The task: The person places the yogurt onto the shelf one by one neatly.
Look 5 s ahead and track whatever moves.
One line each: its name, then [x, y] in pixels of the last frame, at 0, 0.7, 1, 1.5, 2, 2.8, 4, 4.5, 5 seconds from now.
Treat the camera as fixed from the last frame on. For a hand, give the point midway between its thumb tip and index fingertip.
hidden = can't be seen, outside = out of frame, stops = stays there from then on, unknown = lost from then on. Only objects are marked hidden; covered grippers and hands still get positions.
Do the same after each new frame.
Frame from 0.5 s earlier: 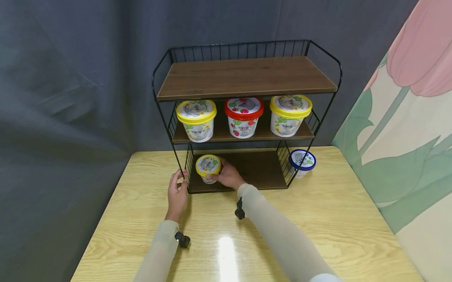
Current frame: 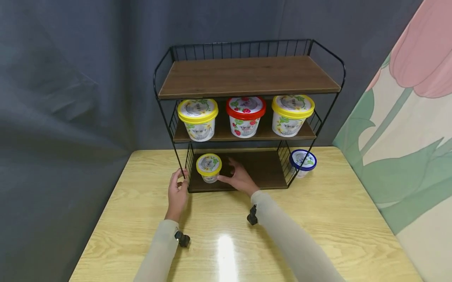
small blue-lidded yogurt cup: [302, 163] [302, 163] [302, 163] [302, 163] [302, 163] [303, 163] [312, 182] stops
right hand: [228, 167] [264, 195] [279, 198] [307, 192] [321, 175] [313, 163] [319, 182] stops

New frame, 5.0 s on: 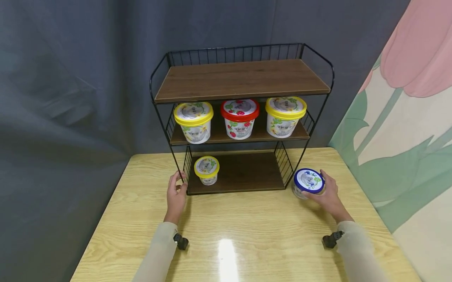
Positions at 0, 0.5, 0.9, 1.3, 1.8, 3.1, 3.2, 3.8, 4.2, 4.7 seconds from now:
small blue-lidded yogurt cup: [308, 183] [308, 182] [307, 183] [309, 184] [309, 187] [283, 193] [279, 191] [265, 180] [260, 178] [255, 172]
right hand: [318, 181] [317, 182] [316, 182] [318, 183] [318, 185] [292, 192] [288, 190] [275, 178] [269, 176] [264, 170]

